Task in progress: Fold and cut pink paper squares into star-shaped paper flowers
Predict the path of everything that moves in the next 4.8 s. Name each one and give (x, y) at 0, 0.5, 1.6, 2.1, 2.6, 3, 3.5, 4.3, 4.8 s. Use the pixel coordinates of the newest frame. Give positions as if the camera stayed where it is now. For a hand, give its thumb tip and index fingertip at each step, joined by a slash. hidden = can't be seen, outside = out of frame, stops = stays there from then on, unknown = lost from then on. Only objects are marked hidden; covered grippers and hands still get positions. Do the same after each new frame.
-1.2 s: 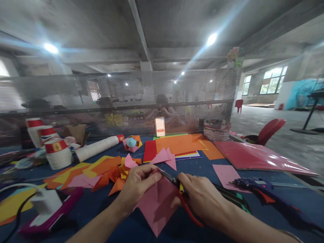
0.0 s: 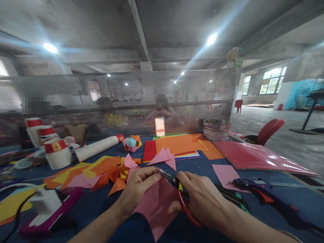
creased pink paper square: (157, 206) (158, 207) (161, 202) (160, 202) (156, 204) (154, 202) stops
red and yellow scissors: (180, 191) (180, 191) (189, 179) (188, 184) (180, 185) (180, 183) stops
left hand: (164, 173)/(170, 172) (164, 174)/(171, 173) (165, 169)/(163, 178) (166, 169)/(162, 177) (168, 179)/(169, 175) (167, 177)/(168, 171) (166, 176)/(168, 171) (167, 175)/(169, 171) (166, 174)/(166, 174)
right hand: (173, 198)/(179, 187) (176, 195)/(179, 189) (173, 177)/(184, 183) (174, 186)/(181, 190) (176, 194)/(177, 182) (173, 193)/(180, 180) (177, 190)/(182, 178) (184, 184)/(182, 179) (182, 185)/(182, 180)

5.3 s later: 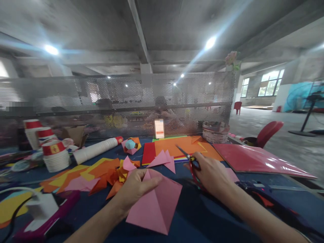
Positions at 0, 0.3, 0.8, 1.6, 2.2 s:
creased pink paper square: (156, 202) (156, 203) (155, 202) (161, 203) (156, 194)
red and yellow scissors: (192, 164) (203, 159) (200, 153) (210, 160) (210, 160)
left hand: (165, 176)/(164, 181) (165, 176)/(163, 182) (165, 176)/(163, 181) (159, 168)/(158, 171) (160, 171)/(159, 175)
right hand: (190, 164)/(194, 163) (202, 158)/(204, 153) (194, 156)/(195, 150) (174, 182)/(175, 188) (181, 169)/(182, 180)

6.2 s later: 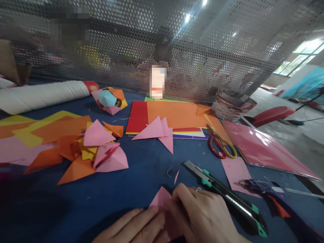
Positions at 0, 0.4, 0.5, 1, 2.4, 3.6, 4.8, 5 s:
creased pink paper square: (165, 208) (169, 210) (169, 212) (171, 216) (163, 222) (167, 224) (162, 193) (155, 191)
right hand: (173, 199)/(178, 207) (176, 214)/(171, 191) (179, 221)/(171, 189) (192, 220)/(192, 190) (184, 218)/(187, 197) (188, 223)/(190, 218) (217, 141)/(218, 134) (216, 140)/(218, 134)

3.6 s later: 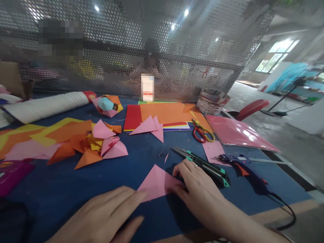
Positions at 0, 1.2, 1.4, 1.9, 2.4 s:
creased pink paper square: (158, 184) (151, 158) (147, 157) (141, 159) (126, 150)
red and yellow scissors: (201, 131) (200, 130) (200, 131) (193, 123) (181, 161)
left hand: (137, 210)/(148, 186) (162, 151)/(161, 151) (159, 150)/(161, 149) (153, 150)/(156, 156) (140, 143)/(143, 145)
right hand: (175, 185)/(176, 181) (197, 128)/(198, 124) (197, 128)/(199, 124) (190, 125)/(187, 119) (169, 178)/(175, 159)

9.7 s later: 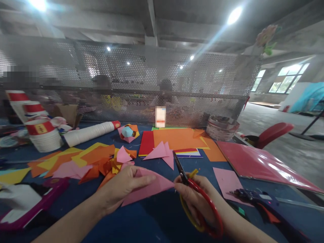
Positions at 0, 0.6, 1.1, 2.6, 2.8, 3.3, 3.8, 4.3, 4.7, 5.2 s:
creased pink paper square: (149, 186) (152, 193) (149, 199) (156, 185) (157, 186) (160, 195) (162, 201) (161, 195) (159, 191) (162, 191)
red and yellow scissors: (194, 195) (196, 189) (195, 192) (213, 157) (216, 160) (219, 165) stops
right hand: (173, 183)/(175, 193) (178, 176)/(181, 185) (179, 179)/(182, 190) (210, 157)/(211, 150) (219, 159)/(218, 149) (172, 191)/(170, 180) (176, 188)/(174, 190) (181, 191)/(167, 176) (180, 192)/(167, 180) (183, 195)/(174, 206)

